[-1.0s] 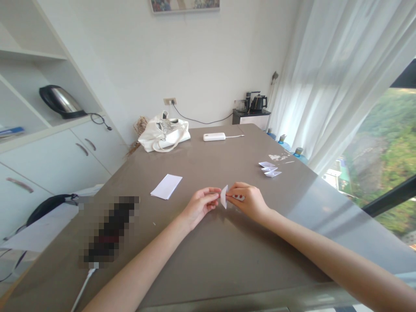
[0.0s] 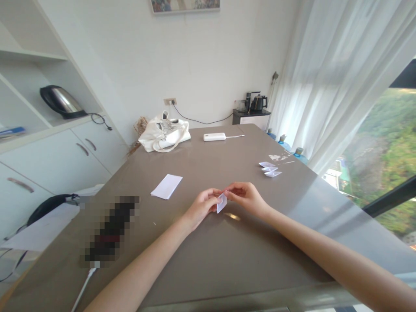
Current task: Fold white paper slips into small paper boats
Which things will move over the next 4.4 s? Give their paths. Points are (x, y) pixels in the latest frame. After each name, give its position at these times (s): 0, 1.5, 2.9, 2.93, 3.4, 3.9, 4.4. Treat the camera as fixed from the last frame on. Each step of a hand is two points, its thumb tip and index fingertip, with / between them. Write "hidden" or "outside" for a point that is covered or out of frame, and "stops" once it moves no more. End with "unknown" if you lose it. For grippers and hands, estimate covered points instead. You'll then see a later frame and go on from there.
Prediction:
folded white paper boat: (222, 202) (270, 175) (272, 176) stops
white paper slip: (166, 185) (166, 185) (166, 185) (166, 185) (167, 183) (168, 182) (171, 172)
left hand: (224, 199)/(225, 195) (220, 197)/(221, 196) (185, 184)/(180, 179) (183, 184)/(177, 179) (176, 185)/(170, 184) (174, 184)/(172, 188) (171, 172)/(172, 173)
right hand: (226, 193)/(224, 195) (276, 170)/(279, 173) (269, 161)/(268, 161) (264, 164)/(264, 164) (242, 187)/(240, 187) stops

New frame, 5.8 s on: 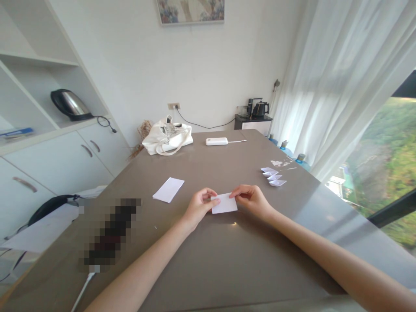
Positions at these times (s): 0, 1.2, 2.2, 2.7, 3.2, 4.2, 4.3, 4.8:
white paper slip: (224, 203) (223, 202) (222, 207) (226, 214) (220, 206) (228, 203) (233, 197) (227, 204)
left hand: (221, 200)/(215, 197) (221, 200)/(216, 197) (223, 201)/(222, 205) (229, 205)/(226, 211) (221, 199)/(218, 204) (216, 194)/(216, 199) (211, 192)/(210, 195) (220, 197)/(219, 200)
right hand: (235, 197)/(230, 199) (229, 203)/(226, 195) (227, 208)/(223, 198) (227, 205)/(227, 208) (234, 192)/(233, 196) (233, 192)/(236, 197) (237, 188)/(239, 193) (231, 194)/(233, 198)

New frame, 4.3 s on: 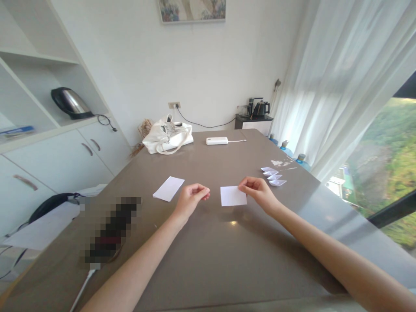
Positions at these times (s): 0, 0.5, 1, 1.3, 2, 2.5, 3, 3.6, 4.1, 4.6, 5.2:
white paper slip: (233, 196) (228, 202) (229, 200) (230, 206) (226, 204) (224, 208) (225, 207) (225, 205) (229, 205) (228, 208) (228, 204)
left hand: (211, 190)/(210, 194) (221, 195)/(219, 199) (221, 198)/(225, 192) (224, 201)/(223, 205) (223, 197)/(221, 197) (225, 198)/(223, 201) (225, 197)/(223, 200) (224, 196)/(223, 199) (224, 201)/(220, 202) (226, 202)/(220, 206) (224, 197)/(221, 202)
right hand: (237, 187)/(240, 192) (231, 193)/(233, 197) (232, 197)/(229, 200) (228, 201)/(226, 206) (228, 197)/(225, 207) (225, 202)/(224, 212) (226, 200)/(228, 212) (226, 199)/(229, 210) (231, 201)/(239, 210) (231, 203)/(239, 210) (230, 198)/(237, 209)

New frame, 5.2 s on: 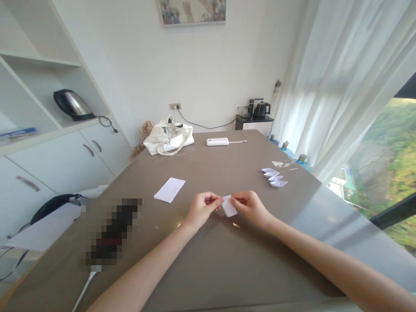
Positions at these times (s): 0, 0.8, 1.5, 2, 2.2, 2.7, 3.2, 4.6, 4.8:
left hand: (225, 199)/(222, 203) (226, 198)/(225, 202) (226, 197)/(225, 201) (224, 196)/(223, 203) (224, 196)/(222, 202) (226, 199)/(223, 205) (225, 198)/(222, 207) (225, 198)/(224, 214) (226, 198)/(222, 216)
right hand: (231, 199)/(238, 210) (228, 202)/(235, 214) (226, 204)/(232, 215) (229, 198)/(230, 209) (229, 199)/(231, 210) (229, 198)/(232, 210) (230, 196)/(230, 206) (228, 201)/(232, 214) (227, 202)/(232, 215)

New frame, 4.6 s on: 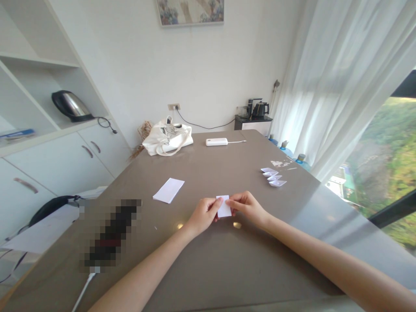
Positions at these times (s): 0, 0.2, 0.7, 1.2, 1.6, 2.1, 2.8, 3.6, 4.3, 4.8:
white paper slip: (224, 206) (224, 206) (221, 203) (222, 195) (225, 199) (228, 204) (228, 206) (229, 208) stops
left hand: (223, 198)/(223, 215) (224, 198)/(221, 216) (217, 193)/(212, 210) (223, 197)/(219, 210) (224, 199)/(224, 214) (233, 210)/(231, 219) (222, 200)/(217, 201) (225, 200)/(225, 203) (228, 202)/(225, 208) (229, 203)/(225, 211)
right hand: (226, 202)/(231, 214) (226, 202)/(231, 215) (225, 203)/(226, 216) (225, 201)/(226, 212) (231, 193)/(224, 197) (225, 206)/(222, 202) (226, 199)/(228, 204) (226, 199)/(226, 201) (225, 199)/(225, 204) (225, 200)/(226, 205)

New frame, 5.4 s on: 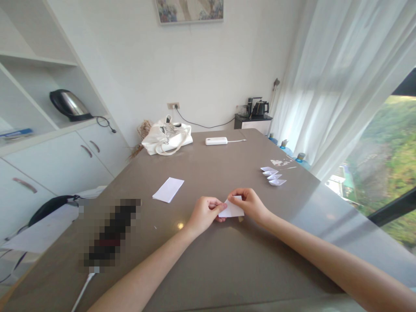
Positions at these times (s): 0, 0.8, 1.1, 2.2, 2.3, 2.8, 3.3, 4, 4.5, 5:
white paper slip: (231, 207) (224, 206) (223, 206) (224, 208) (224, 208) (226, 211) (227, 215) (222, 207) stops
left hand: (230, 204)/(227, 211) (224, 198)/(224, 206) (224, 198)/(224, 205) (226, 200)/(226, 202) (226, 201)/(226, 203) (229, 203)/(228, 206) (233, 207)/(231, 210) (224, 198)/(224, 201) (222, 198)/(223, 201) (221, 196)/(222, 200)

